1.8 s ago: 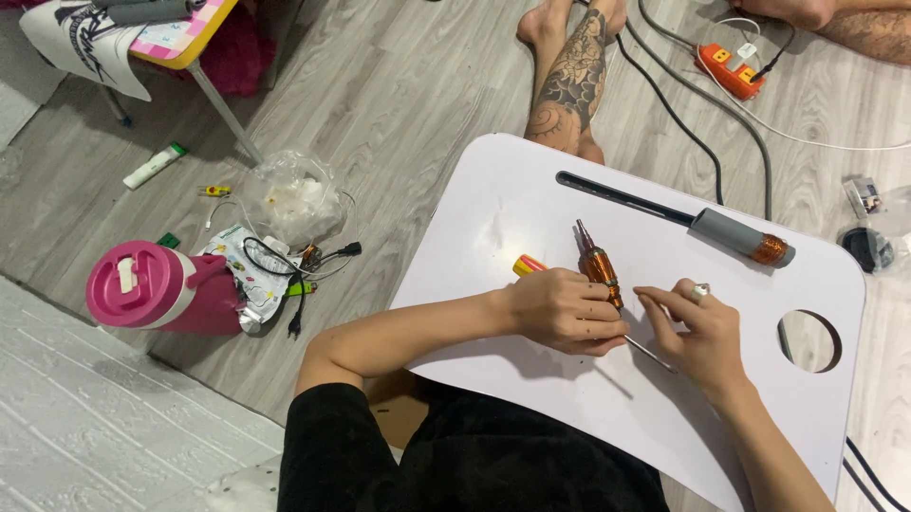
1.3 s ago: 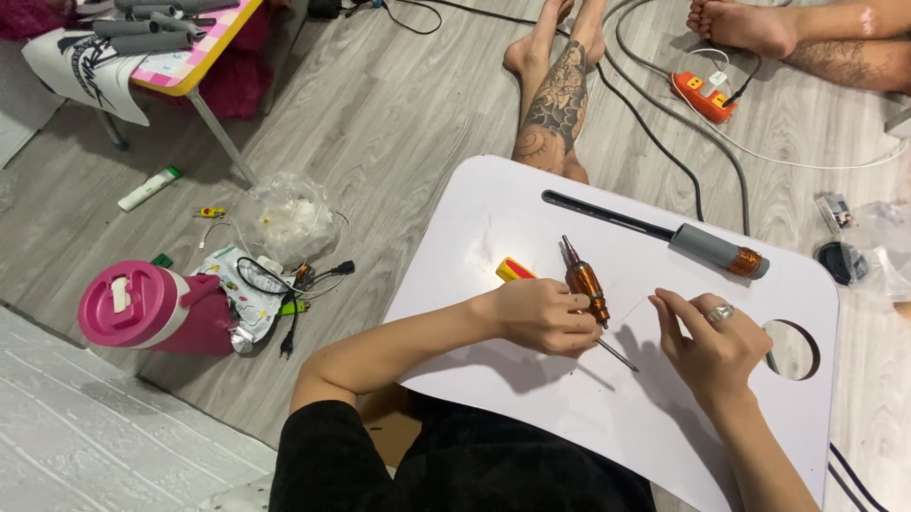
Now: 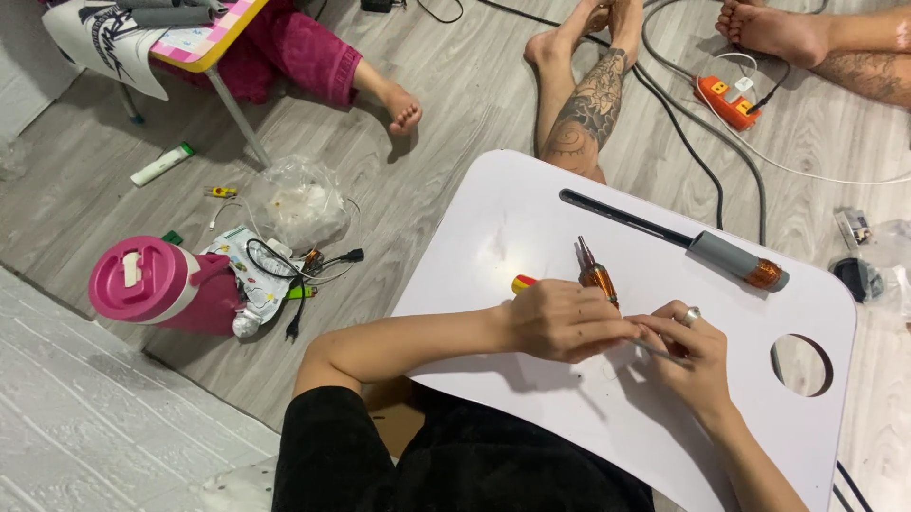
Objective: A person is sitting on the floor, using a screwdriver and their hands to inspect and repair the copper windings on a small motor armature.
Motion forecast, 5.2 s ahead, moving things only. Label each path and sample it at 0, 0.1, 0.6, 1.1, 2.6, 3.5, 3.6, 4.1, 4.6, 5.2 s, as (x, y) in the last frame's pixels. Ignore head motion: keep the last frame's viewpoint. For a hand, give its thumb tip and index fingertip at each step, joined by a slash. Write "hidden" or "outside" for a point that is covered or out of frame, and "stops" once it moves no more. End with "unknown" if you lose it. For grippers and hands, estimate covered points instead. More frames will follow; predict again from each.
screwdriver with red and yellow handle: (591, 319) (589, 300) (586, 250) (569, 222) (575, 322) (538, 222) (537, 220) (571, 286) (557, 307) (548, 274)
thin copper wire strand: hidden hidden (634, 284) (629, 262) (670, 316) (671, 267) (670, 263) (680, 294) (681, 298) (650, 279)
left hand: (616, 335)/(634, 326) (610, 308)/(621, 299) (598, 246)/(603, 247) (573, 215)/(582, 223) (609, 342)/(605, 339) (578, 225)/(574, 229) (575, 225)/(571, 227) (598, 300)/(596, 304) (584, 325)/(584, 335) (559, 263)/(565, 271)
right hand: (639, 322)/(632, 322) (642, 328)/(635, 325) (672, 311)/(659, 297) (688, 301)/(675, 294) (741, 312)/(742, 300) (753, 295)/(752, 279) (755, 294)/(750, 282) (756, 293)/(748, 289) (725, 290)/(719, 288) (723, 290)/(715, 289)

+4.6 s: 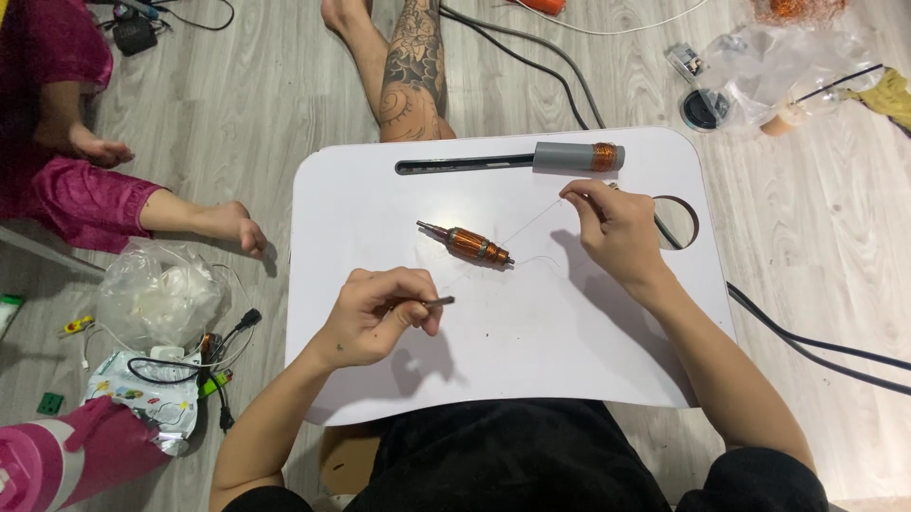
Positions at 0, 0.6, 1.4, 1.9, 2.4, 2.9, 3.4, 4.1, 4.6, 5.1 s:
screwdriver with red and yellow handle: (399, 303) (385, 268) (453, 273) (441, 296) (456, 301) (432, 277) (456, 317) (433, 283) (451, 309) (444, 312)
thin copper wire strand: (524, 226) (494, 219) (480, 289) (494, 279) (500, 272) (473, 282) (496, 301) (514, 272) stops
left hand: (431, 308)/(439, 316) (389, 254)/(402, 257) (462, 265)/(472, 261) (479, 296)/(484, 281) (486, 310)/(482, 301) (458, 276)/(467, 267) (492, 331)/(490, 325) (474, 289)/(476, 287) (487, 322)/(471, 332) (487, 321)/(457, 338)
right hand: (571, 191)/(565, 193) (572, 191)/(565, 193) (496, 293)/(484, 292) (525, 266)/(503, 273) (519, 232)/(509, 235) (490, 293)/(477, 292) (509, 279)/(499, 278) (521, 306)/(502, 307) (488, 291)/(483, 288) (531, 305)/(510, 303)

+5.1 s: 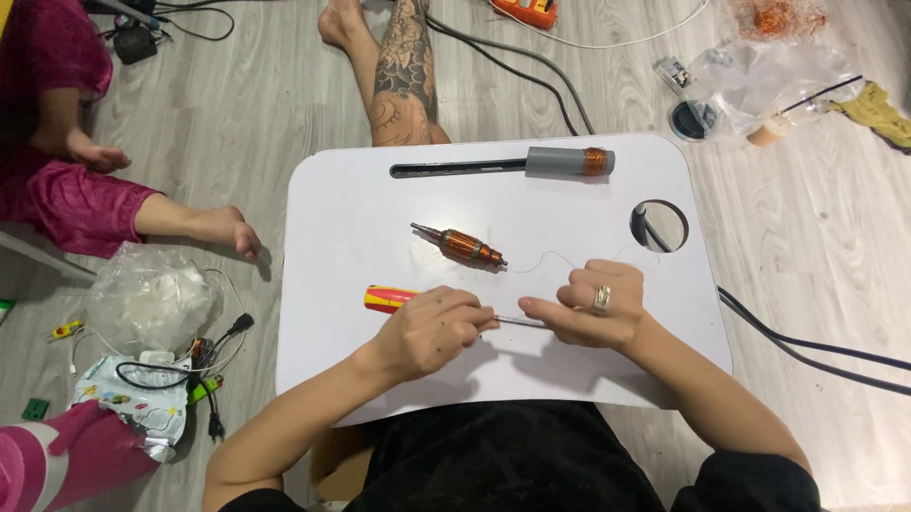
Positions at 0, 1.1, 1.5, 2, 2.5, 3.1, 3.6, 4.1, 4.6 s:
screwdriver with red and yellow handle: (455, 310) (464, 326) (436, 281) (468, 318) (474, 325) (464, 294) (471, 306) (469, 292) (467, 289)
thin copper wire strand: (530, 270) (497, 310) (486, 307) (512, 302) (506, 304) (513, 290) (514, 304) (508, 288) (510, 287)
left hand: (499, 319)/(468, 336) (504, 335)/(476, 348) (473, 278)/(459, 282) (505, 322)/(489, 321) (506, 328)/(506, 332) (484, 296)/(497, 292) (498, 312)/(504, 314) (493, 293)/(504, 294) (495, 296)/(501, 294)
right hand: (542, 304)/(521, 302) (502, 292)/(499, 283) (501, 323)/(498, 325) (526, 281)/(524, 281) (507, 287)/(510, 284) (520, 299)/(514, 304) (517, 292)/(515, 291) (502, 290)/(502, 287) (527, 275)/(515, 280)

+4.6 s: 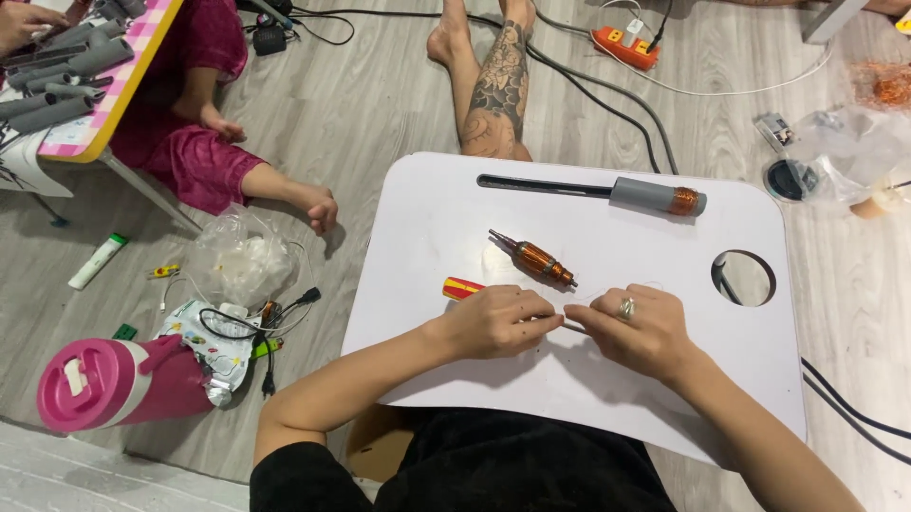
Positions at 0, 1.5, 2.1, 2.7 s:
screwdriver with red and yellow handle: (521, 309) (520, 324) (547, 319) (524, 280)
thin copper wire strand: (564, 313) (557, 313) (571, 302) (548, 290)
left hand: (547, 320)/(553, 318) (547, 335)/(548, 324) (554, 327)/(575, 314) (530, 293)/(547, 270)
right hand: (583, 303)/(571, 307) (571, 304)/(562, 303) (575, 290)/(568, 283) (564, 306)/(555, 300)

